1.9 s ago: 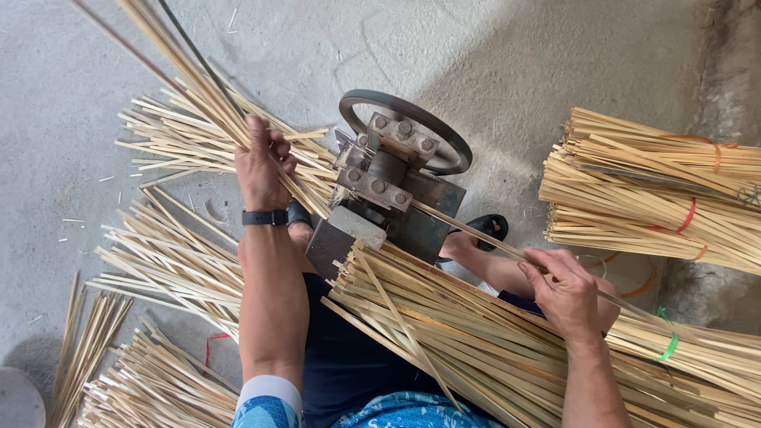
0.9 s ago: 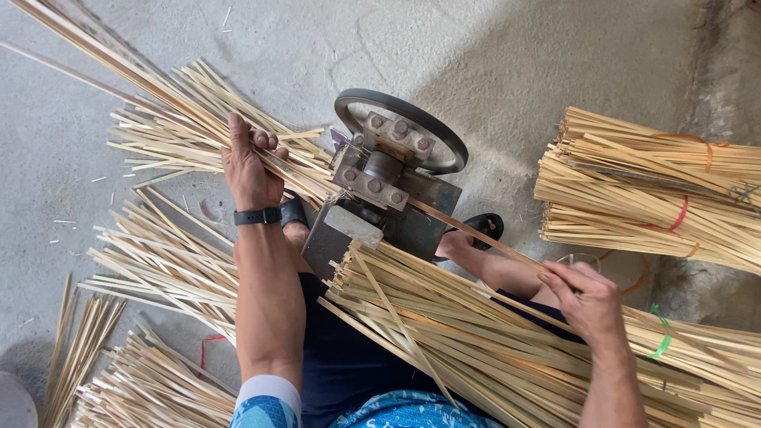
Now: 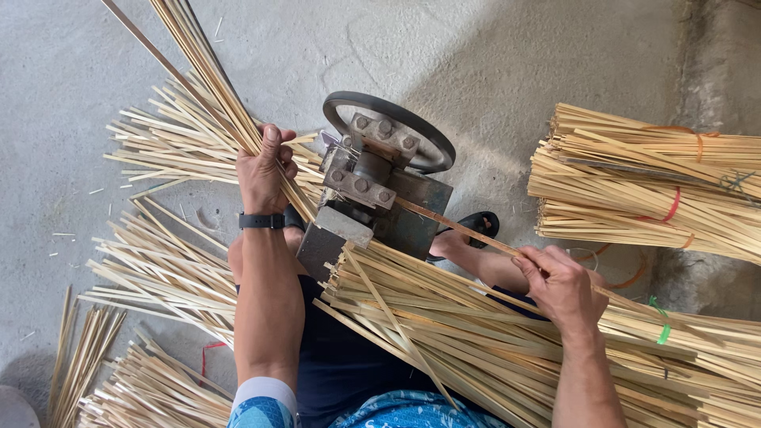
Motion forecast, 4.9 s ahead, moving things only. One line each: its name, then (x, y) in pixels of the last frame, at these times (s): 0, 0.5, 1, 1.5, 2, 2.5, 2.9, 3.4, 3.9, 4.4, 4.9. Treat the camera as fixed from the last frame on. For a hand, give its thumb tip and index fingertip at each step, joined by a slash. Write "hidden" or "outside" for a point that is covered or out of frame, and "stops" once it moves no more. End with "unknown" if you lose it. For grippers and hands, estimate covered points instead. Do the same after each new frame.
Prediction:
loose bunch of bamboo strips: (231, 112) (233, 108) (234, 112) (191, 114) (241, 111) (215, 113) (220, 112) (232, 111) (203, 112) (235, 110) (223, 111)
thin bamboo strip: (547, 266) (472, 229) (186, 98) hidden hidden hidden hidden hidden hidden hidden hidden
thin bamboo strip: hidden hidden hidden (548, 267) (324, 164) (143, 87) hidden hidden hidden hidden hidden
thin bamboo strip: hidden hidden hidden hidden hidden (557, 270) (449, 222) (154, 93) hidden hidden hidden
thin bamboo strip: hidden hidden hidden hidden hidden hidden hidden (535, 291) (546, 263) (442, 218) (169, 92)
left hand: (270, 128)/(269, 130) (274, 129)/(274, 131) (266, 127)/(275, 136) (235, 125)/(243, 135) (275, 124)/(279, 128) (245, 122)/(255, 129) (256, 126)/(259, 132) (265, 125)/(267, 126) (242, 123)/(245, 131) (272, 127)/(270, 127) (254, 123)/(259, 129)
right hand: (520, 262)/(523, 249) (498, 252)/(500, 233) (505, 312)/(506, 302) (537, 269)/(536, 258) (509, 284)/(519, 266) (544, 271)/(544, 263) (514, 257)/(517, 244) (516, 294)/(515, 287) (542, 258)/(542, 253) (510, 267)/(514, 255) (512, 292)/(513, 285)

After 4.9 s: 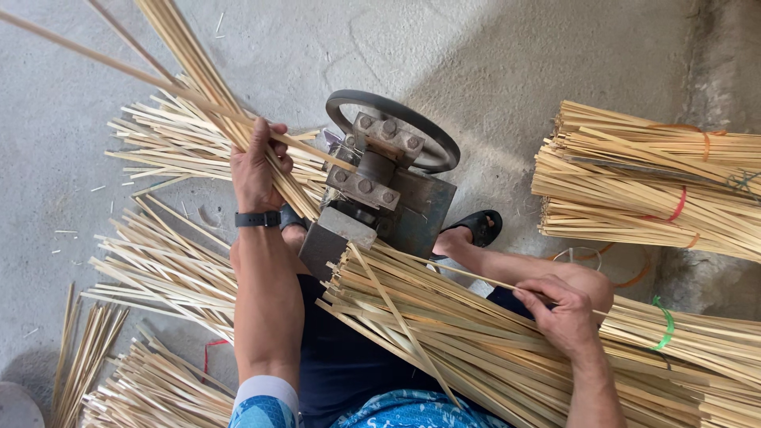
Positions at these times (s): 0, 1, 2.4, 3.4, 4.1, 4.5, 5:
loose bunch of bamboo strips: (226, 109) (241, 113) (245, 111) (200, 112) (233, 111) (224, 110) (219, 108)
thin bamboo strip: (541, 296) (232, 110) hidden hidden hidden hidden hidden
thin bamboo strip: hidden hidden hidden (555, 267) (263, 127) (170, 80) hidden
thin bamboo strip: hidden hidden hidden hidden (538, 300) (551, 263) (385, 192)
thin bamboo strip: hidden hidden hidden hidden (530, 335) (530, 335) (503, 298)
left hand: (258, 122)/(262, 127) (278, 127)/(271, 121) (293, 131)/(278, 123) (238, 121)/(249, 124) (276, 126)/(272, 121) (262, 124)/(262, 123) (274, 126)/(263, 119)
right hand: (515, 294)/(516, 287) (471, 334)/(490, 304) (488, 252)/(491, 236) (538, 270)/(540, 258) (497, 295)/(497, 283) (542, 265)/(548, 255) (493, 306)/(502, 284)

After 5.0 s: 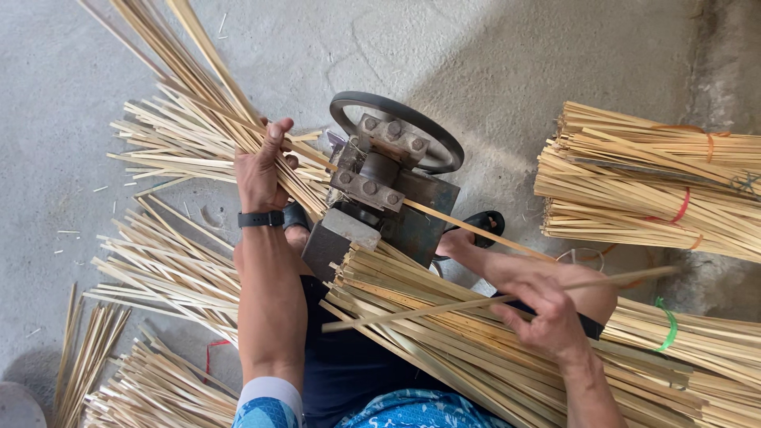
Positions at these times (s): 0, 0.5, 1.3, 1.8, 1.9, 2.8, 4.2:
loose bunch of bamboo strips: (220, 109) (221, 108) (182, 113) (214, 115) (207, 113) (233, 121) (223, 111)
thin bamboo strip: (386, 193) (153, 86) hidden hidden hidden hidden hidden
thin bamboo strip: (505, 298) (573, 293) (303, 148) hidden hidden hidden hidden
thin bamboo strip: hidden hidden hidden (552, 288) (558, 274) (175, 102) hidden
left hand: (274, 127)/(264, 120) (258, 121)/(263, 124) (249, 124)/(245, 120) (255, 124)/(254, 120) (250, 125)/(250, 123) (277, 136)/(269, 124) (271, 130)/(267, 123)
right hand: (495, 306)/(504, 284) (567, 292)/(567, 285) (522, 289)/(533, 270) (553, 300)/(552, 288) (560, 286)/(561, 273) (506, 326)/(507, 313) (529, 305)/(528, 297)

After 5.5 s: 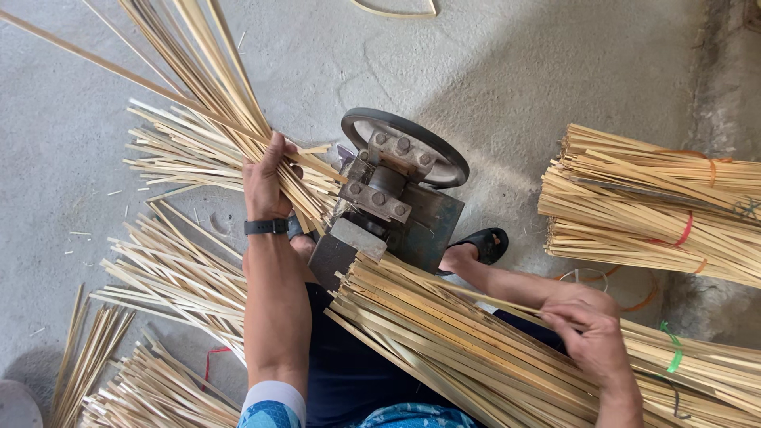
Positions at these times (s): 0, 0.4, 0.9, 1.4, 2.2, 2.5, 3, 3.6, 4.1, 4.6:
loose bunch of bamboo strips: (235, 117) (219, 119) (245, 122) (206, 118) (242, 120) (231, 116) (228, 117) (251, 125) (218, 146) (118, 299)
thin bamboo strip: (547, 315) (559, 295) (301, 157) hidden hidden hidden hidden hidden hidden hidden
thin bamboo strip: hidden hidden (536, 323) (562, 286) (191, 100) (163, 93) hidden hidden hidden hidden
thin bamboo strip: hidden hidden hidden hidden hidden hidden (574, 303) (324, 170) hidden hidden
left hand: (277, 136)/(280, 140) (264, 137)/(267, 141) (294, 143)/(294, 144) (254, 135)/(260, 143) (292, 142)/(292, 142) (273, 136)/(276, 138) (281, 142)/(275, 136) (298, 150)/(292, 145) (248, 150)/(250, 153) (202, 309)/(169, 321)
right hand: (547, 318)/(544, 310) (539, 289)/(540, 281) (519, 317)/(528, 304) (551, 291)/(557, 279) (506, 324)/(507, 315) (507, 328)/(509, 323) (555, 293)/(555, 288) (529, 280)/(533, 272) (508, 309)/(508, 297) (508, 309)/(509, 298)

